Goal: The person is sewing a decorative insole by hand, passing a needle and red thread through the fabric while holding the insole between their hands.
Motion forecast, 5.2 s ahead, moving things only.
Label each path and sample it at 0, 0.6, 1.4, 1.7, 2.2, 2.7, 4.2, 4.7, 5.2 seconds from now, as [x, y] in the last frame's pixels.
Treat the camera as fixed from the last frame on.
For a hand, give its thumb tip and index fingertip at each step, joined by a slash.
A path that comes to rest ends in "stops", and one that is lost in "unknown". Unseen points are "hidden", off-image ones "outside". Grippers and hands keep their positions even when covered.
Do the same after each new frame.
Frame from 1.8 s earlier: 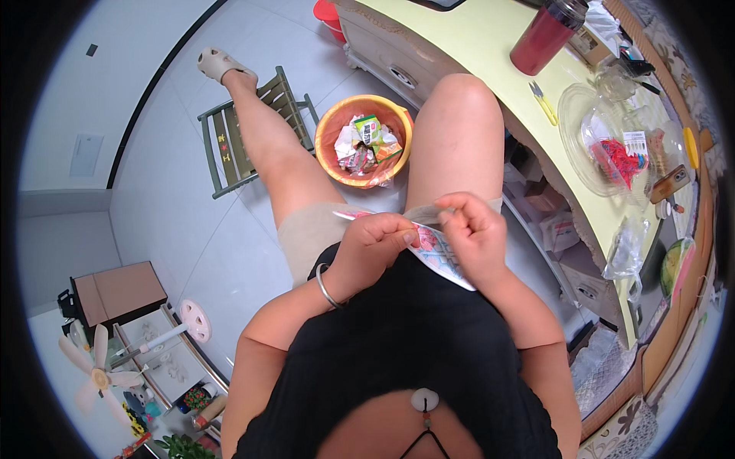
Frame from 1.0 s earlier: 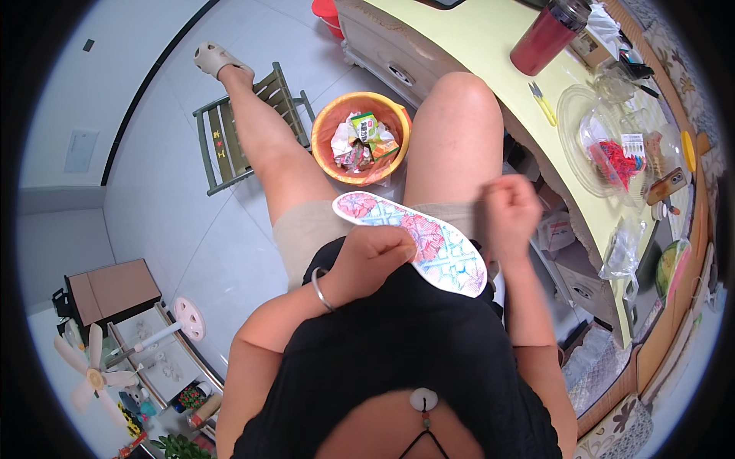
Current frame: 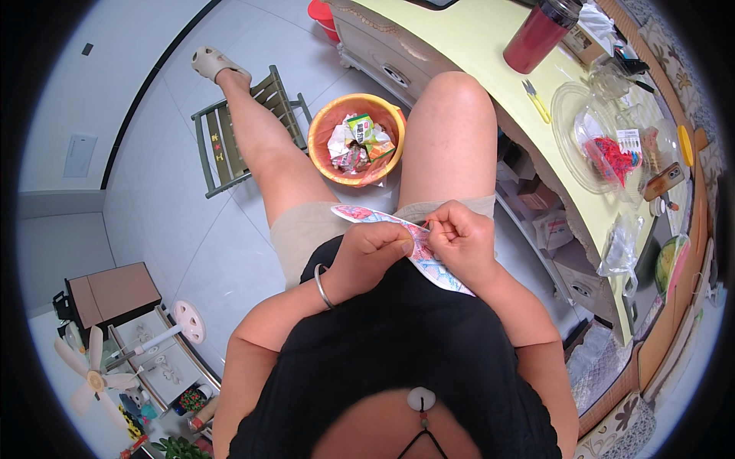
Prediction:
embroidered insole: [416, 242] [416, 240] [397, 239] [394, 242] [405, 227] [434, 233] [425, 247] [422, 245] [422, 242]
needle with red thread: [425, 227] [446, 206] hidden hidden hidden hidden hidden hidden hidden
left hand: [408, 242]/[408, 250] [400, 236]/[404, 245] [382, 207]/[395, 208] [371, 196]/[383, 193] [372, 211]/[376, 199] [431, 226]/[434, 213] [405, 207]/[407, 217] [405, 211]/[397, 223] [396, 205]/[391, 218]
right hand: [432, 222]/[435, 224] [464, 204]/[461, 207] [398, 235]/[387, 224] [396, 236]/[388, 234] [419, 219]/[417, 220] [445, 221]/[442, 223] [443, 234]/[446, 239] [432, 252]/[438, 254] [432, 246]/[440, 247]

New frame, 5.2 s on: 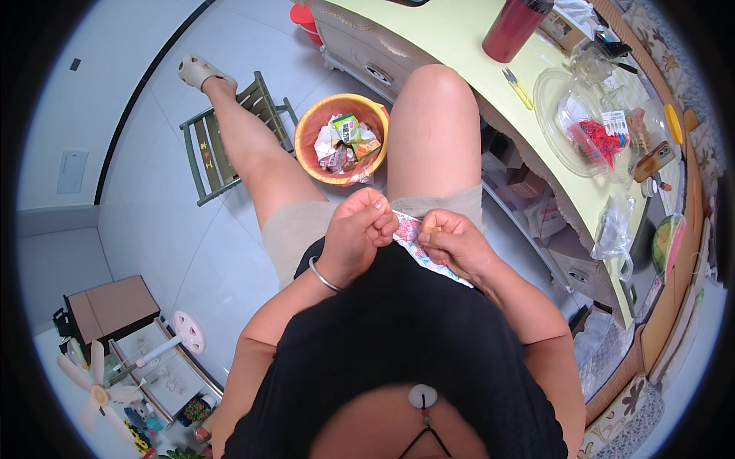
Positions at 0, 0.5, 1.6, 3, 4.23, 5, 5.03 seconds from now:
embroidered insole: [410, 234] [426, 235] [439, 238] [428, 235] stops
yellow thread snips: [519, 90] [519, 90] [519, 90] [462, 228] [431, 217] stops
left hand: [381, 199]/[377, 212] [416, 216]/[415, 210] [420, 232]/[418, 229] [407, 211]/[405, 210] [411, 206]/[409, 206] [408, 200]/[406, 201] [408, 200]/[406, 201]
right hand: [421, 238]/[429, 238] [432, 202]/[434, 209] [499, 143]/[502, 136] [454, 245]/[453, 231] [431, 230]/[442, 226] [427, 228]/[434, 221] [427, 227]/[434, 221]

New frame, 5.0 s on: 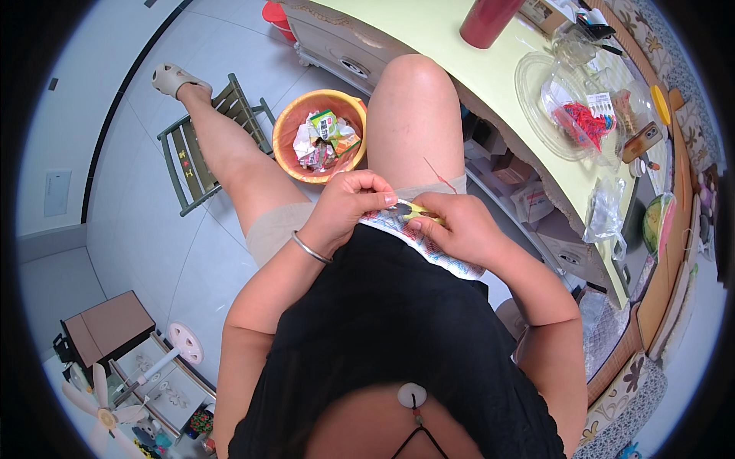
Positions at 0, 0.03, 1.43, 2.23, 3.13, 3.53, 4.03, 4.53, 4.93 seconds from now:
left hand: [392, 198]/[391, 199] [392, 198]/[391, 199] [385, 187]/[388, 191] [385, 181]/[391, 192] [397, 197]/[398, 208] [390, 194]/[389, 206] [389, 194]/[391, 202] [392, 196]/[394, 203] [392, 200]/[394, 202]

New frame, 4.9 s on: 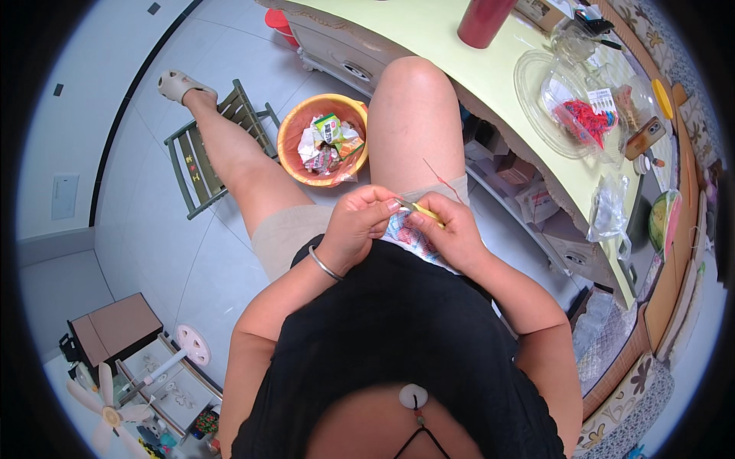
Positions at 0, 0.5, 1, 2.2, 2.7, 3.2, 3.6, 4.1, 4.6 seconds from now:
embroidered insole: [403, 233] [404, 232] [403, 232] [414, 232] [416, 233] [356, 148] [313, 158] [307, 153] [293, 168]
yellow thread snips: [421, 210] [422, 210] [420, 211] [502, 87] stops
needle with red thread: [444, 182] [444, 182] [444, 182] [430, 169] [445, 188] [457, 153] [456, 130] [465, 150] [489, 158]
left hand: [392, 201]/[394, 203] [394, 206]/[394, 205] [397, 207]/[396, 207] [337, 174]/[340, 173] [383, 240]/[393, 223] [342, 174]/[349, 170] [305, 182]/[315, 172] [278, 206]/[265, 185] [270, 219]/[252, 213]
right hand: [411, 217]/[417, 218] [408, 220]/[419, 214] [409, 219]/[420, 216] [432, 178]/[442, 172] [448, 170]/[449, 173] [560, 131]/[554, 131] [617, 123]/[612, 115] [576, 118]/[565, 111] [571, 124]/[567, 124]

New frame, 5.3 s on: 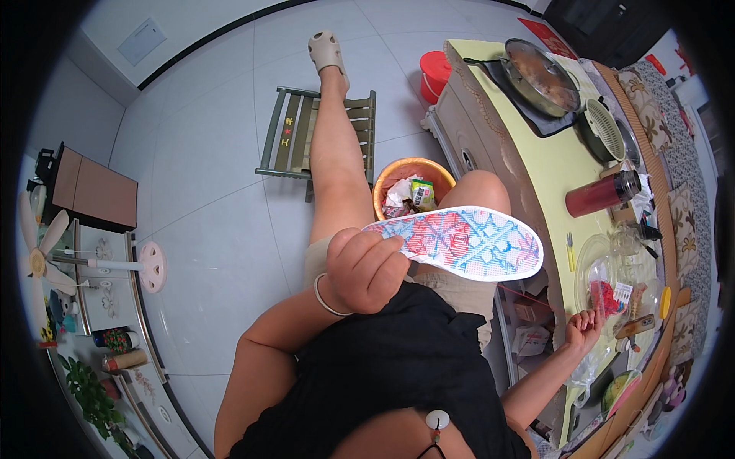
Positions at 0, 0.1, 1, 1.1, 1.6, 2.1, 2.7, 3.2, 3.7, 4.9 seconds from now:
embroidered insole: [448, 239] [447, 240] [447, 239] [448, 238] [448, 228] [460, 259] [451, 296] [459, 298] stops
yellow thread snips: [571, 252] [571, 252] [571, 252] [571, 252] [571, 252] [571, 252] [571, 252] [571, 252] [571, 252] [481, 314]
needle with red thread: [537, 303] [538, 303] [540, 308] [540, 308] [539, 310] [524, 297] [490, 269] stops
left hand: [397, 257]/[397, 253] [398, 258]/[398, 254] [398, 254]/[396, 248] [398, 253]/[396, 248] [391, 244]/[391, 243] [421, 271]/[426, 268] [422, 282]/[429, 272] [439, 301]/[444, 298] [435, 299]/[445, 295] [442, 298]/[445, 295]
right hand: [600, 308]/[599, 295] [600, 310]/[599, 300] [604, 321]/[600, 330] [604, 323]/[600, 332] [604, 334]/[599, 344] [582, 315]/[579, 321] [478, 314]/[480, 313] [470, 315]/[473, 313] [499, 303]/[502, 300] [486, 324]/[483, 312]

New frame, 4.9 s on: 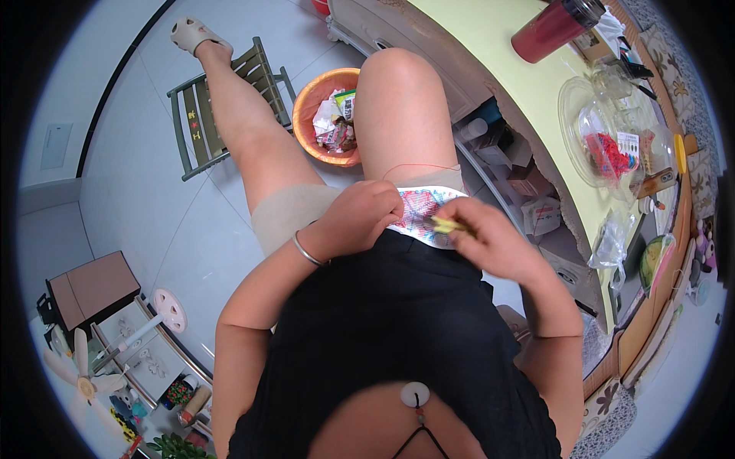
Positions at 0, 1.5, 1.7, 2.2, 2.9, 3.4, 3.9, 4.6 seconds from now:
yellow thread snips: [442, 225] [418, 223] [419, 226] [419, 228] [473, 192] [552, 126] stops
left hand: [394, 217]/[394, 214] [394, 215]/[394, 211] [395, 215]/[394, 212] [397, 215]/[395, 213] [310, 125]/[305, 109] [361, 207]/[365, 198] [386, 238]/[390, 231] [398, 232]/[399, 229]
right hand: [457, 234]/[449, 218] [425, 234]/[429, 218] [424, 234]/[428, 218] [423, 236]/[424, 220] [467, 199]/[470, 182] [554, 130]/[560, 121] [439, 228]/[438, 218] [437, 229]/[440, 222]

